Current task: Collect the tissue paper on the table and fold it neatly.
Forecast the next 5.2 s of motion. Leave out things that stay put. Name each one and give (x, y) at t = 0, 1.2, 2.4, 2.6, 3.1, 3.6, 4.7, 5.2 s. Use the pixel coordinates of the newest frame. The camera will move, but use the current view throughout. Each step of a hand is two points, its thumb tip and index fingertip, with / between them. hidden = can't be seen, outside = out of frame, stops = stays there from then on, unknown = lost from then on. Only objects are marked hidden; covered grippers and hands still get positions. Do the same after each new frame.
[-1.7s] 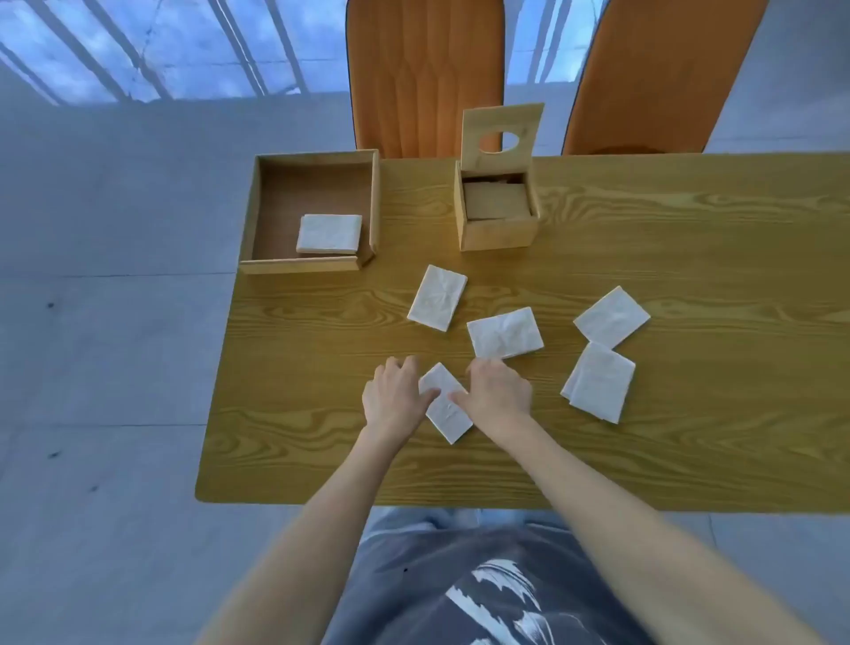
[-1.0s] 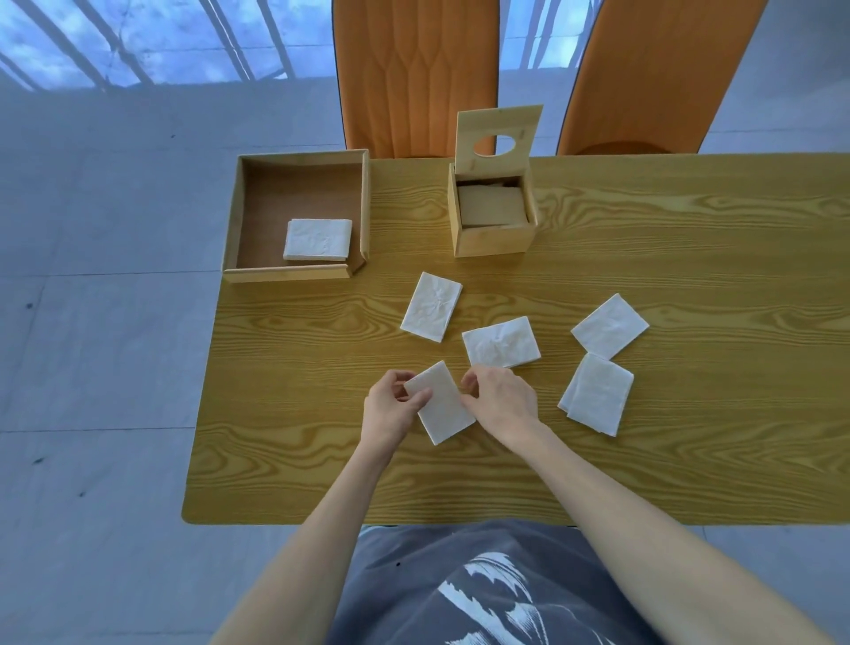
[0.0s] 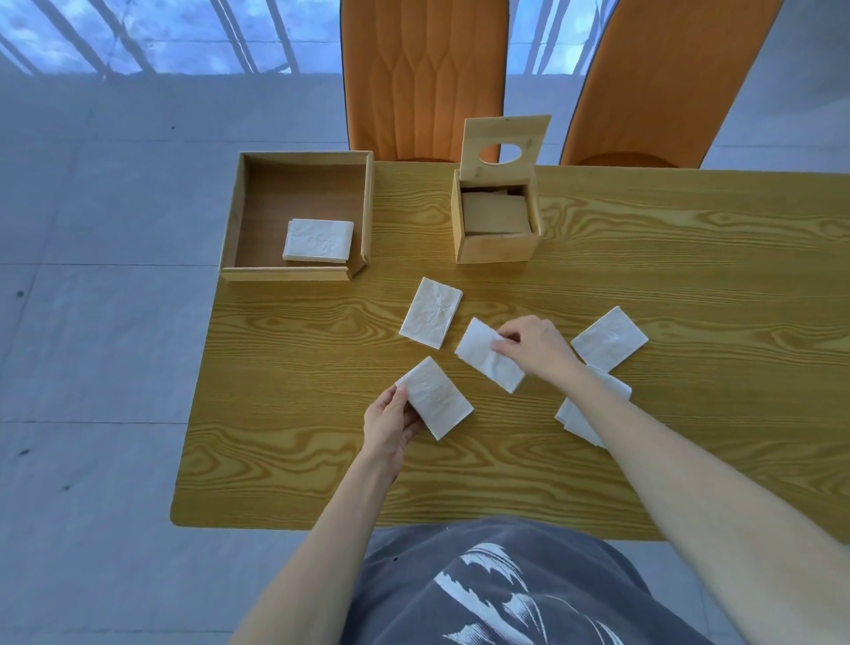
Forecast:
white folded tissue: (490, 355) (405, 379) hidden hidden hidden hidden hidden hidden
white folded tissue: (430, 313) (430, 313) (430, 375) (434, 382) (464, 387) (502, 396) (495, 389) hidden
white loosely folded tissue: (592, 404) (592, 404) (592, 404) (592, 404) (592, 404) (592, 404) (547, 400) (512, 393)
left hand: (406, 388)/(413, 384) (391, 377)/(390, 372) (407, 369)/(416, 366) (404, 366)/(422, 371) (449, 381)/(451, 374) (488, 383)/(490, 375) (494, 384)/(504, 379) (489, 364)/(506, 376)
right hand: (496, 342)/(509, 356) (434, 320)/(464, 318) (447, 375)/(445, 373) (449, 383)/(448, 379) (540, 369)/(538, 371) (617, 379)/(628, 379) (550, 372)/(549, 355) (512, 360)/(516, 356)

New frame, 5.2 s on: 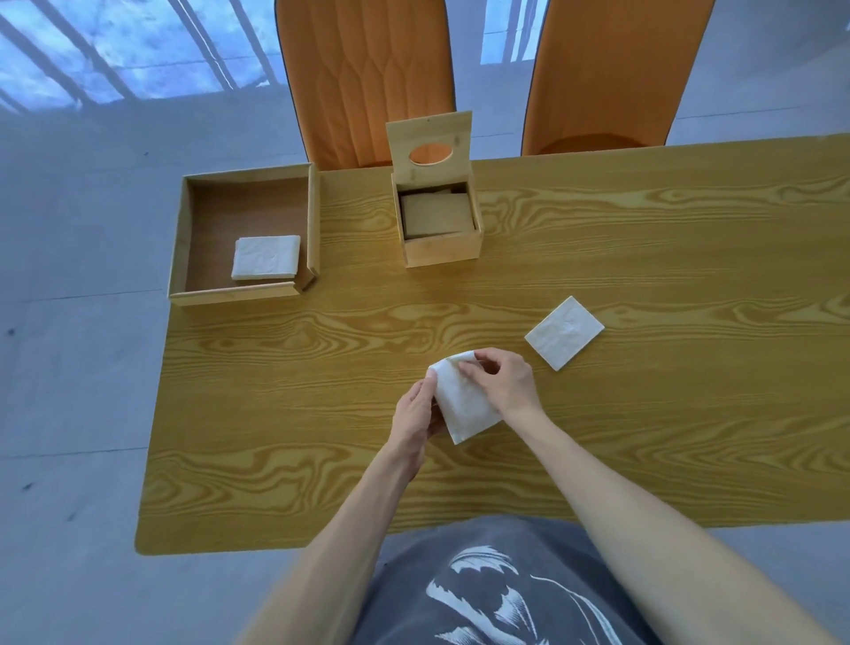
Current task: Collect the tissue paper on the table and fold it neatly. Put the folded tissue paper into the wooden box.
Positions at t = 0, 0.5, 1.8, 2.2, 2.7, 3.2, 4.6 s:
white folded tissue: (564, 332) (564, 332) (486, 374) (460, 400) (438, 383) (427, 394) (439, 253)
left hand: (437, 370)/(458, 380) (452, 389)/(449, 381) (449, 388)/(452, 378) (440, 380)/(451, 383) (434, 401)/(422, 368) (410, 414)/(410, 375) (406, 243)/(404, 244)
right hand: (462, 363)/(469, 358) (538, 328)/(543, 327) (498, 363)/(494, 352) (466, 381)/(468, 373) (457, 388)/(473, 376) (435, 410)/(437, 387) (468, 243)/(471, 241)

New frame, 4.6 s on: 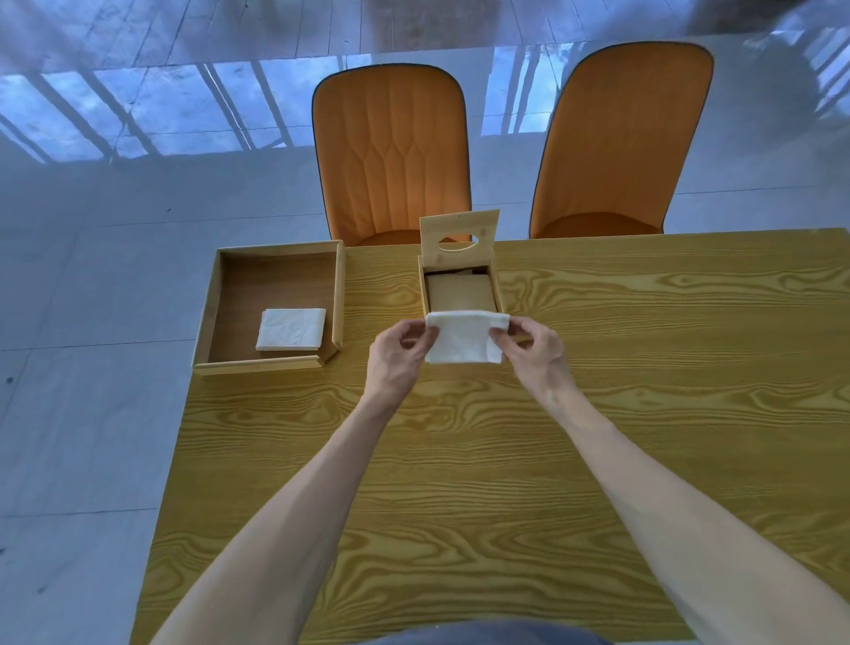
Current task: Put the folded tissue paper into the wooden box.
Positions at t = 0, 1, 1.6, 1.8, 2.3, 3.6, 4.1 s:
white folded tissue: (466, 336) (458, 290) stops
left hand: (436, 327)/(431, 325) (428, 283)/(410, 272) (430, 292)/(416, 288) (431, 304)/(418, 306) (355, 338)/(345, 330) (279, 327)/(270, 324) (267, 333)/(268, 323)
right hand: (494, 329)/(496, 325) (486, 271)/(497, 272) (493, 289)/(496, 284) (487, 295)/(492, 294) (428, 310)/(437, 303) (298, 339)/(295, 330) (299, 323)/(298, 300)

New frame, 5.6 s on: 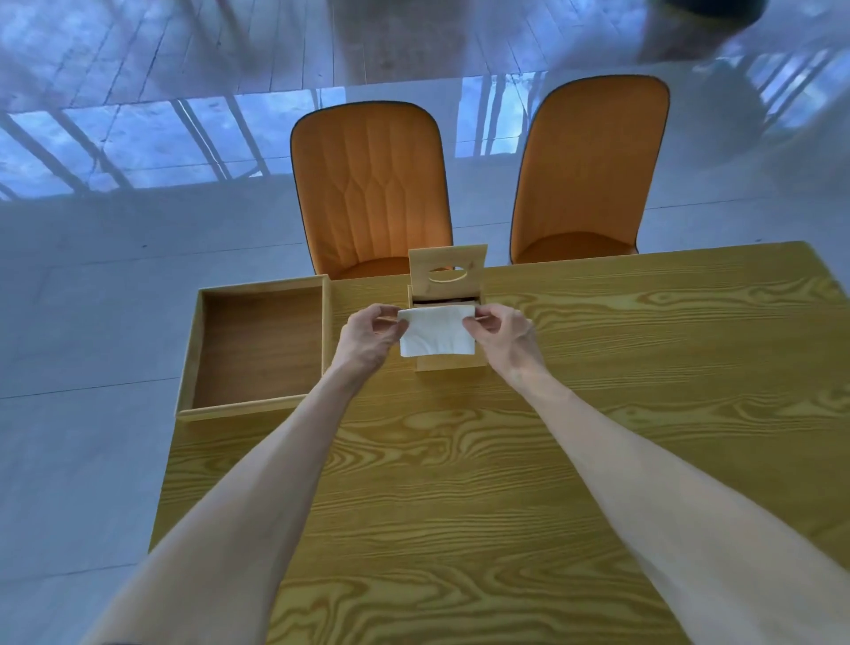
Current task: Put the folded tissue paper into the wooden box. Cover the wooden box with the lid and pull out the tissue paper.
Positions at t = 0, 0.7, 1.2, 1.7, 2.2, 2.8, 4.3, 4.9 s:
stack of white tissues: (437, 330) (454, 316) (453, 313) (453, 313) (453, 313) (453, 313) hidden (445, 309)
wooden box lid with oval hole: (448, 273) (448, 273) (448, 273) (447, 268) (448, 280) (450, 312) stops
left hand: (408, 319)/(403, 312) (420, 304)/(416, 303) (415, 303)/(402, 301) (414, 228)/(411, 245) (421, 264)/(402, 275) (425, 331)/(406, 325) (432, 327)/(407, 309) (433, 330)/(408, 314)
right hand: (471, 317)/(476, 312) (482, 300)/(488, 303) (483, 299)/(493, 300) (482, 220)/(474, 257) (481, 258)/(492, 269) (477, 324)/(497, 311) (453, 306)/(449, 311) (459, 311)/(463, 311)

